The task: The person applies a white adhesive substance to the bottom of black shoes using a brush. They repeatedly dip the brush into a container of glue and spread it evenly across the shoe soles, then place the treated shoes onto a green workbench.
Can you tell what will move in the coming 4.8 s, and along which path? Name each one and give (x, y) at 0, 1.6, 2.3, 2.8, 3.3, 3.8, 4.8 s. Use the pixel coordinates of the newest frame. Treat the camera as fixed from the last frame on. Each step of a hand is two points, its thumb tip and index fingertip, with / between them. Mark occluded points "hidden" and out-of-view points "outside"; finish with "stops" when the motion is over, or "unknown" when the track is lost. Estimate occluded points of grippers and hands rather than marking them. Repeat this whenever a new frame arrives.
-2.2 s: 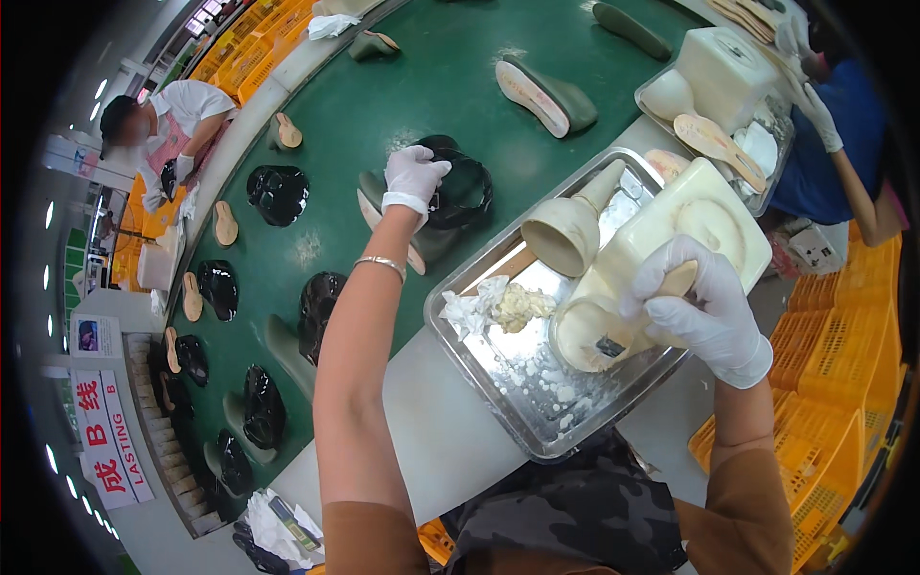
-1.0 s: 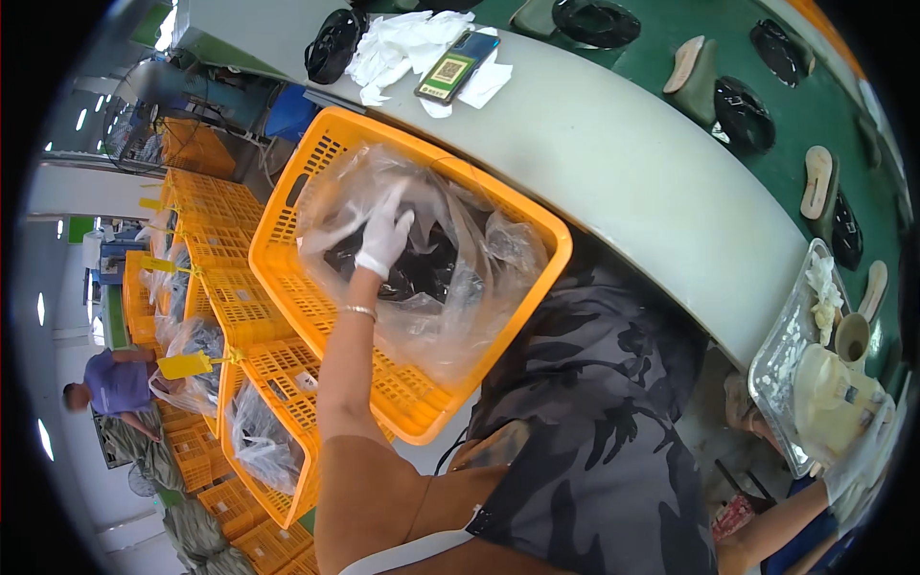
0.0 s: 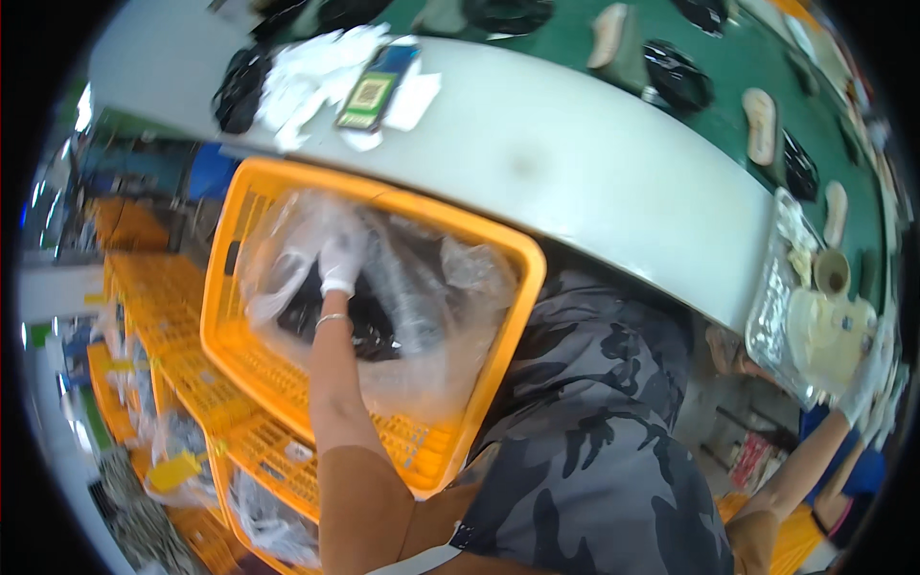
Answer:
wooden glue brush: (862, 328) hidden (851, 325) (854, 340) (820, 343) stops
stack of black shoe uppers: (345, 309) (311, 284) (465, 61) (495, 108) (500, 120) (545, 141) (529, 139)
clear plastic bag: (381, 295) (426, 298) stops
left hand: (356, 248)/(347, 238) (268, 301)/(257, 267) (357, 48)/(326, 45) (416, 91)/(396, 87) (400, 112)/(402, 102) (458, 172)/(441, 127) (508, 149)/(492, 69)

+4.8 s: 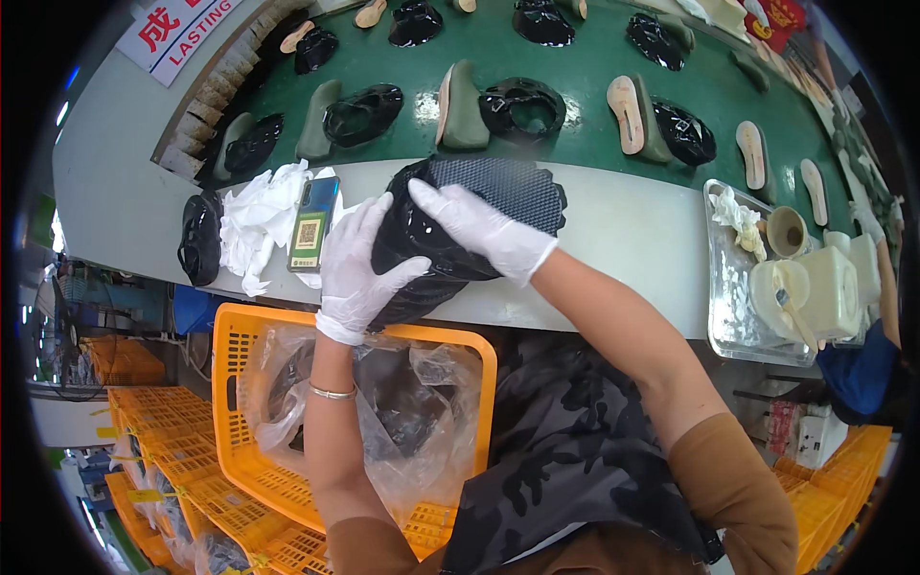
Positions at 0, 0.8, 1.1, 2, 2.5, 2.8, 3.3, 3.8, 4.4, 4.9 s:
wooden glue brush: (795, 315) (795, 315) (795, 315) (815, 309) (806, 306) (819, 313) (822, 327) (825, 344) (812, 337) (802, 342)
stack of black shoe uppers: (438, 252) (438, 233) stops
glossy black shoe upper: (489, 204) (676, 281) (676, 272) (712, 318) (712, 349) (706, 348) (708, 322) (710, 317) (715, 288) (728, 269)
left hand: (424, 267)/(387, 199) (631, 299)/(631, 281) (665, 289)/(671, 265) (711, 313)/(711, 308) (717, 342)/(713, 347) (712, 342)/(708, 337) (712, 325)/(707, 311) (707, 326)/(708, 293) (710, 306)/(712, 266) (724, 286)/(721, 248)
right hand: (411, 185)/(414, 221) (694, 393)/(695, 328) (774, 358)/(776, 341) (821, 311)/(817, 300) (807, 306)/(812, 293) (819, 311)/(820, 303) (834, 334)/(829, 318) (839, 354)/(836, 340) (831, 341)/(830, 331) (815, 336)/(821, 326)

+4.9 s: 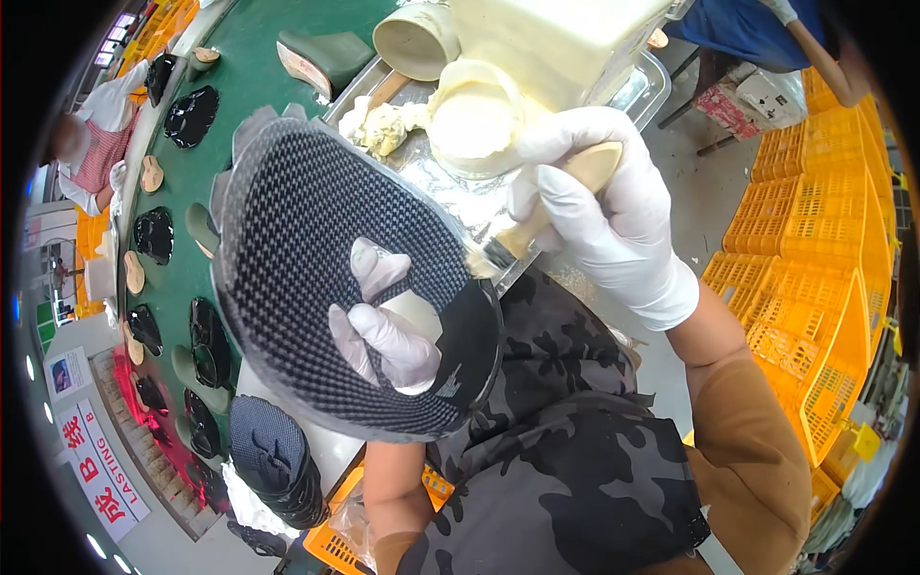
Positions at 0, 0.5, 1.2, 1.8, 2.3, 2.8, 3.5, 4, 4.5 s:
wooden glue brush: (543, 213) (555, 235) (563, 331) (535, 266) outside (552, 109) (563, 115) stops
glossy black shoe upper: (352, 280) (380, 281) (340, 339) (351, 350) (357, 261) (323, 300) (383, 353) (410, 351) (424, 350)
crumpled white rag: (354, 121) (354, 121) (354, 121) (354, 121) (354, 121) (354, 121) (345, 146) (398, 236) (452, 273)
left hand: (365, 307)/(315, 290) (352, 313)/(325, 255) (315, 364)/(283, 312) (331, 386)/(272, 372) (315, 334)/(310, 303) (306, 357)/(288, 336) (367, 385)/(354, 385) (394, 394)/(392, 374) (405, 394)/(415, 373)
right hand: (558, 165)/(554, 129) (544, 202)/(551, 137) (594, 323)/(584, 248) (528, 274)/(549, 213) outside (584, 96)/(597, 61) (338, 149)/(325, 141) (427, 234)/(396, 212) (486, 296)/(451, 262)

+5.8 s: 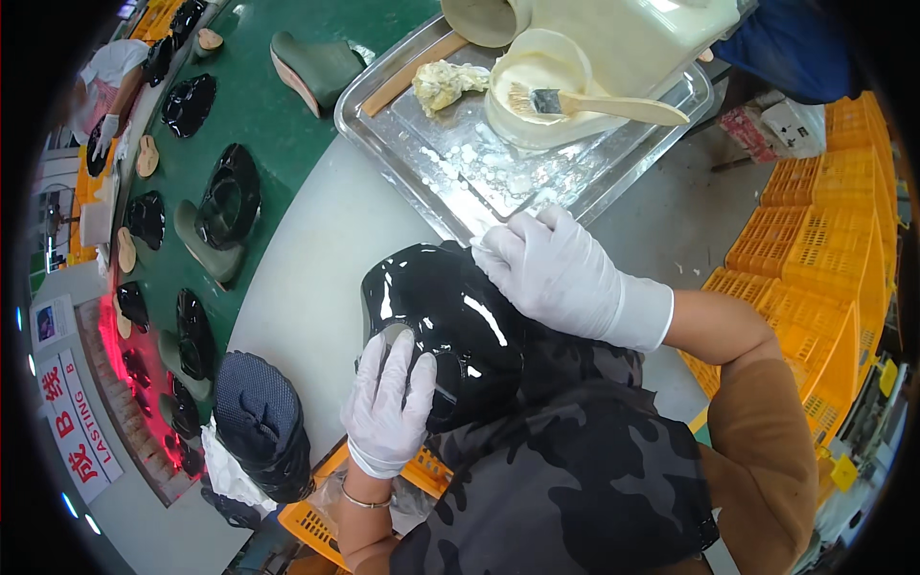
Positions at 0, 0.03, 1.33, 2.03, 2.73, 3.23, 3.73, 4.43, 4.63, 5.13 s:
glossy black shoe upper: (443, 331) (444, 330) (349, 22) (327, 58) stops
crumpled white rag: (484, 247) (486, 247) (419, 111) stops
cream plastic glue dispenser: (611, 50) (611, 50) (611, 50) (615, 30) (615, 32) (612, 25) (620, 37) stops
left hand: (416, 376)/(427, 358) (416, 376)/(428, 358) (319, 19)/(307, 10) unknown
right hand: (512, 275)/(490, 252) (516, 275)/(492, 251) (591, 125)/(551, 83) outside outside outside (541, 18)/outside (422, 108)/(397, 76) (462, 101)/(430, 70) (651, 129)/(656, 87)

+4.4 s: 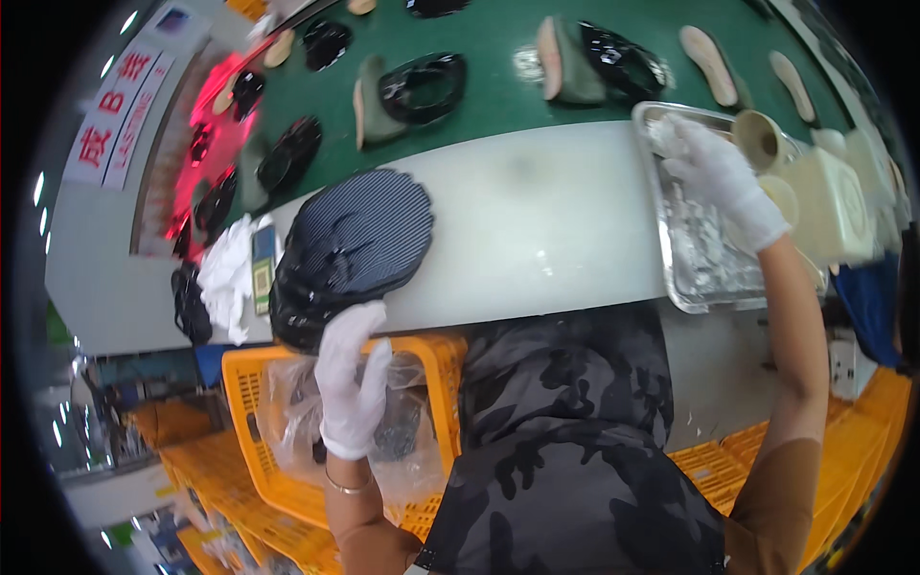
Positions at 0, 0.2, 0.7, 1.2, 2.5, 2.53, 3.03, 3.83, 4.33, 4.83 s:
wooden glue brush: (783, 240) (783, 240) (783, 240) (795, 248) (744, 228) (744, 234) (811, 235) (825, 251) (828, 250) (815, 231)
stack of black shoe uppers: (349, 256) (349, 256) (342, 263) (327, 253) (644, 222) stops
glossy black shoe upper: hidden hidden (350, 245) (323, 234) (490, 236) (489, 238) (544, 258) (665, 309) (683, 309) (671, 296)
left hand: (379, 345)/(373, 316) (311, 293)/(291, 270) (286, 242)/(280, 234) (254, 224)/(253, 229) (438, 245)/(471, 192) (437, 244)/(471, 192) (519, 262)/(546, 231) (667, 266)/(670, 299) (688, 266)/(679, 291) (671, 243)/(662, 275)
right hand: (674, 156)/(673, 123) (727, 179)/(725, 147) (786, 280)/(801, 258) (794, 255)/(805, 246) (737, 234)/(739, 222) (737, 240)/(739, 228) (828, 237)/(825, 224) (813, 256)/(822, 236) (814, 254)/(821, 237) (813, 229)/(812, 213)

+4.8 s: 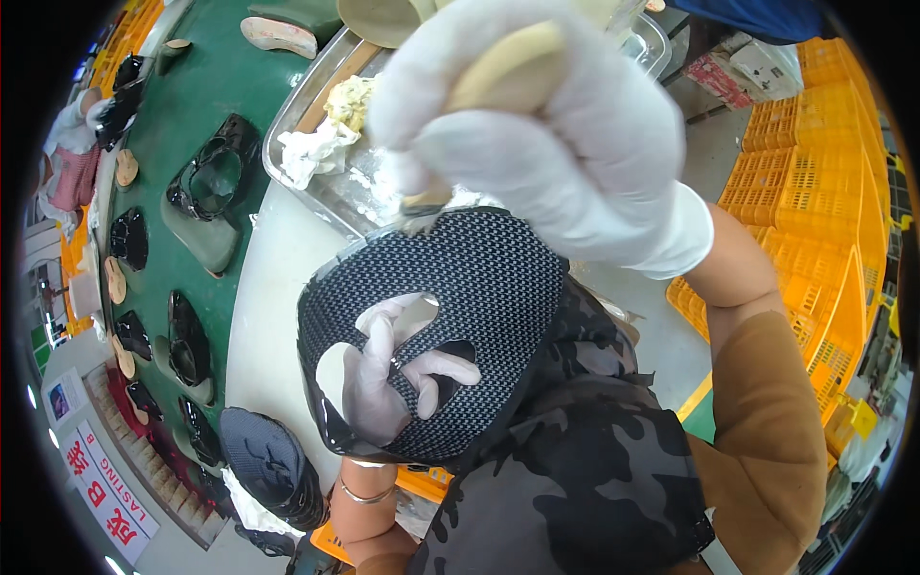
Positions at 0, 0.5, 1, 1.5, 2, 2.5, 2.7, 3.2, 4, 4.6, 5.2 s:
wooden glue brush: (460, 122) (581, 201) (587, 181) (566, 185) (547, 153) (530, 155) (552, 213) (568, 232) (529, 242) (619, 30) outside
glossy black shoe upper: (431, 333) (387, 314) (350, 279) (324, 254) (327, 282) (387, 267) (378, 266) (294, 330) (310, 346) (395, 248) (316, 288)
left hand: (361, 317)/(418, 302) (313, 340)/(366, 287) (290, 333)/(314, 285) (259, 338)/(284, 253) (317, 382)/(289, 263) (374, 374)/(282, 295) (325, 320)/(294, 247) (286, 390)/(201, 318) (367, 433)/(299, 402) (409, 330)/(389, 306) (303, 307)/(263, 274)
right hand: (422, 160)/(396, 121) (603, 201)/(591, 175) (627, 159)/(627, 125) (611, 115)/(595, 90) (585, 83)/(570, 58) (541, 125)/(531, 86) (546, 200)/(527, 142) (664, 211)/(569, 147) (512, 260)/(513, 203) outside unknown

